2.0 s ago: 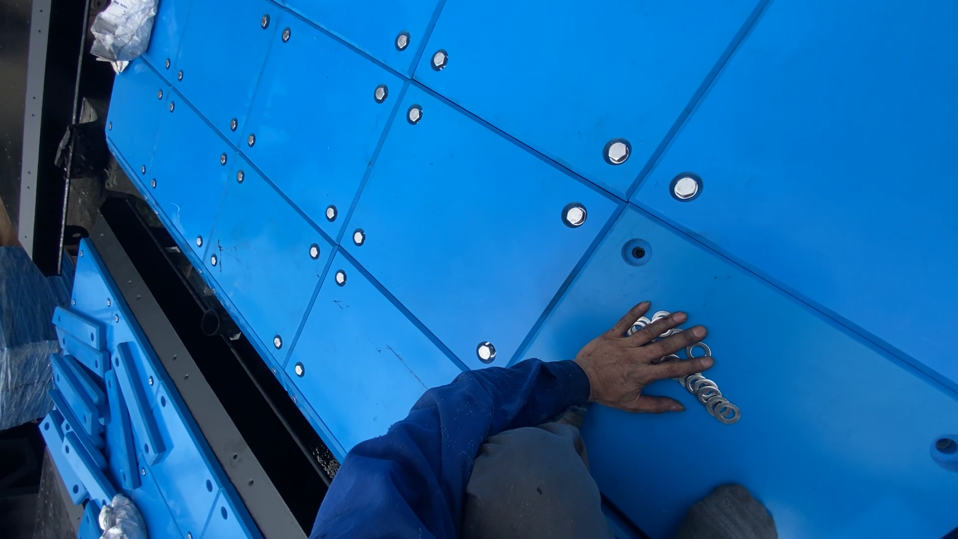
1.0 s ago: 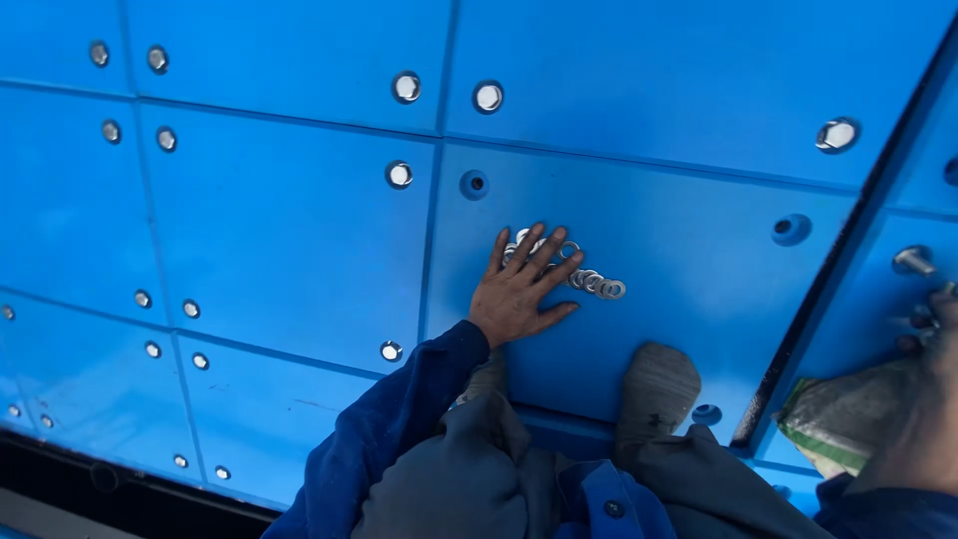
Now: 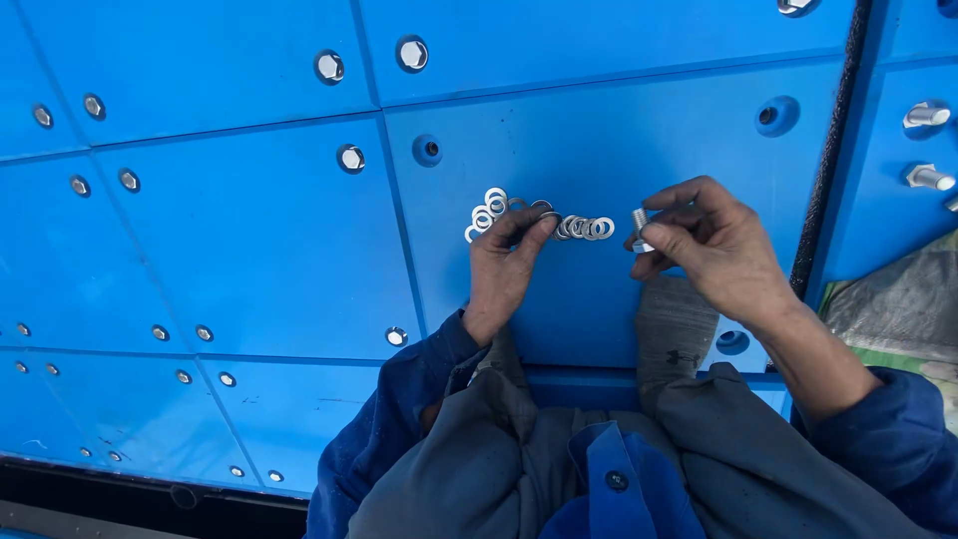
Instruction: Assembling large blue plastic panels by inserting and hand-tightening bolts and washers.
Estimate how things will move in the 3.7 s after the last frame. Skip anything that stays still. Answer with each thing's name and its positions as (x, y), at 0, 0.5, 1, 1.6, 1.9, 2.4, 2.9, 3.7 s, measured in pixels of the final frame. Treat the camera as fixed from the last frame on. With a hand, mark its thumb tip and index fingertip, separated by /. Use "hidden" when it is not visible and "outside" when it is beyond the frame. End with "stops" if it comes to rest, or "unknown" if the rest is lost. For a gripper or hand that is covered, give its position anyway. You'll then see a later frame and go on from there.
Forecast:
silver hex bolt: (641, 231) (568, 252) (561, 242) (398, 172) (57, 51) hidden hidden hidden
pile of steel washers: (531, 220) (531, 220) (531, 220) (531, 220) (531, 220) (531, 220) (542, 217) (550, 213)
steel washer: (545, 211) (551, 232) (557, 240) (398, 174) hidden hidden hidden hidden
left hand: (548, 227)/(548, 213) (541, 233)/(555, 210) (544, 238)/(555, 217) (396, 180)/(393, 163) (110, 67)/(74, 67) (349, 184)/(339, 171) (530, 250)/(510, 206) (512, 262)/(496, 241)
right hand: (660, 222)/(662, 198) (581, 250)/(571, 241) (571, 246)/(569, 228) (584, 230)/(579, 221) (637, 235)/(637, 218) (592, 277)/(592, 226) (590, 243)/(590, 222) (797, 111)/(796, 111)

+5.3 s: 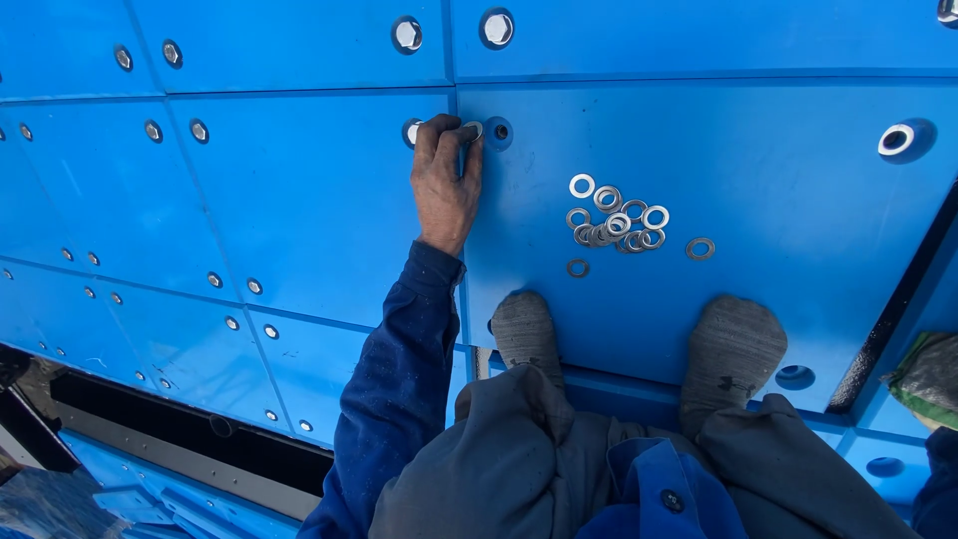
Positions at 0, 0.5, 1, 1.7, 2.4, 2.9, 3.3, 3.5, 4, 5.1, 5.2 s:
silver hex bolt: hidden hidden outside (689, 263) (652, 291) (760, 341) (846, 433) (809, 398) (798, 385) stops
steel washer: (473, 132) (484, 135) (495, 139) stops
steel washer: (581, 186) (581, 186) (583, 182) (602, 262) (636, 281) (754, 344) (837, 431) (802, 397) hidden hidden hidden
left hand: (481, 141)/(472, 132) (500, 145)/(493, 131) (585, 195)/(584, 166) (597, 259)/(605, 244) (623, 275)/(643, 278) (731, 329)/(736, 349) (748, 340)/(748, 322) (695, 344)/(697, 324) (682, 337)/(687, 315) (676, 339)/(687, 324) (676, 339)/(687, 324)

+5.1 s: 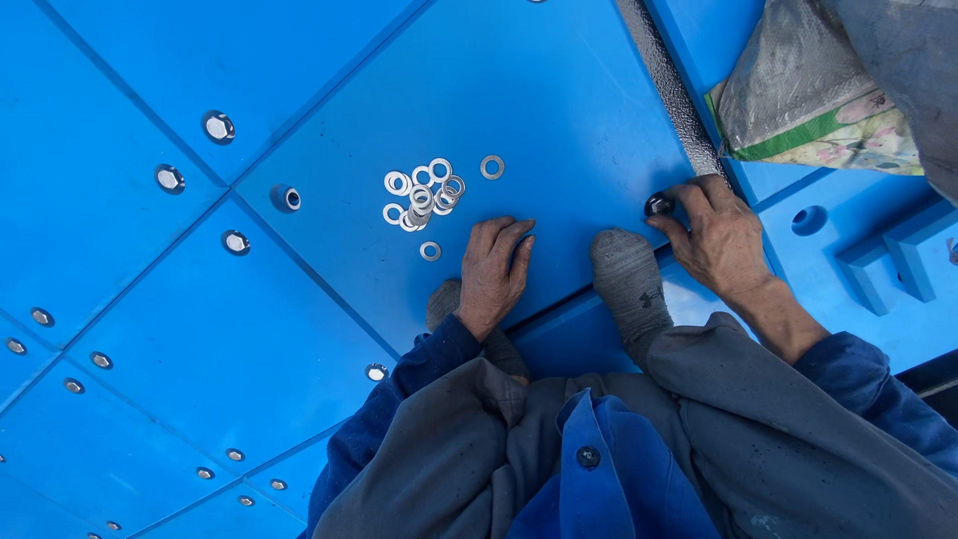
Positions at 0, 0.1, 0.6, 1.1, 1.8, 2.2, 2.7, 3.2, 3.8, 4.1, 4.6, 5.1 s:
steel washer: (493, 168) (493, 168) (493, 164) (491, 161) (531, 223) (510, 191) (524, 235) stops
left hand: (532, 242)/(530, 224) (532, 242)/(530, 224) (494, 189)/(482, 153) (494, 171)/(483, 154) (525, 228)/(521, 226) (492, 191)/(504, 191) (513, 239)/(510, 231) (513, 243)/(510, 231) stops
right hand: (653, 224)/(676, 194) (658, 221)/(665, 200) (659, 221)/(657, 199) (654, 217)/(665, 201) (652, 213)/(675, 205) outside outside outside outside outside outside outside

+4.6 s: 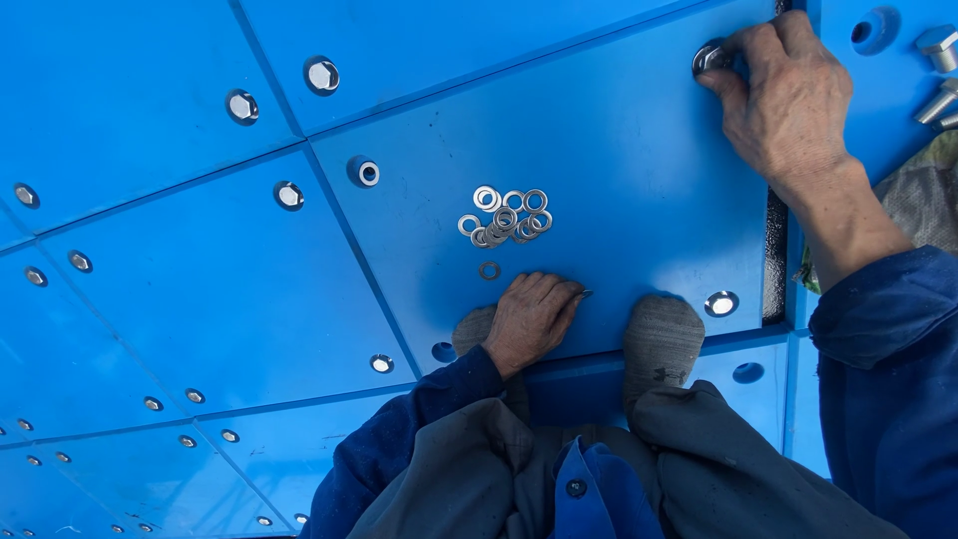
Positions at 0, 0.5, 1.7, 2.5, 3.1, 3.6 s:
silver hex bolt: (711, 58) (706, 61) (703, 61) (699, 59) (696, 57) (704, 81)
steel washer: (584, 292) (583, 290) (576, 305) (574, 310) (567, 300) (527, 273)
left hand: (577, 302)/(576, 291) (575, 302)/(574, 291) (569, 315)/(568, 305) (568, 315)/(566, 307) (561, 305)/(558, 297) (514, 280)/(521, 272)
right hand: (712, 79)/(738, 42) (707, 79)/(725, 48) (707, 78)/(727, 46) (711, 80)/(718, 81) (720, 82)/(727, 93) (599, 173)/(604, 156)

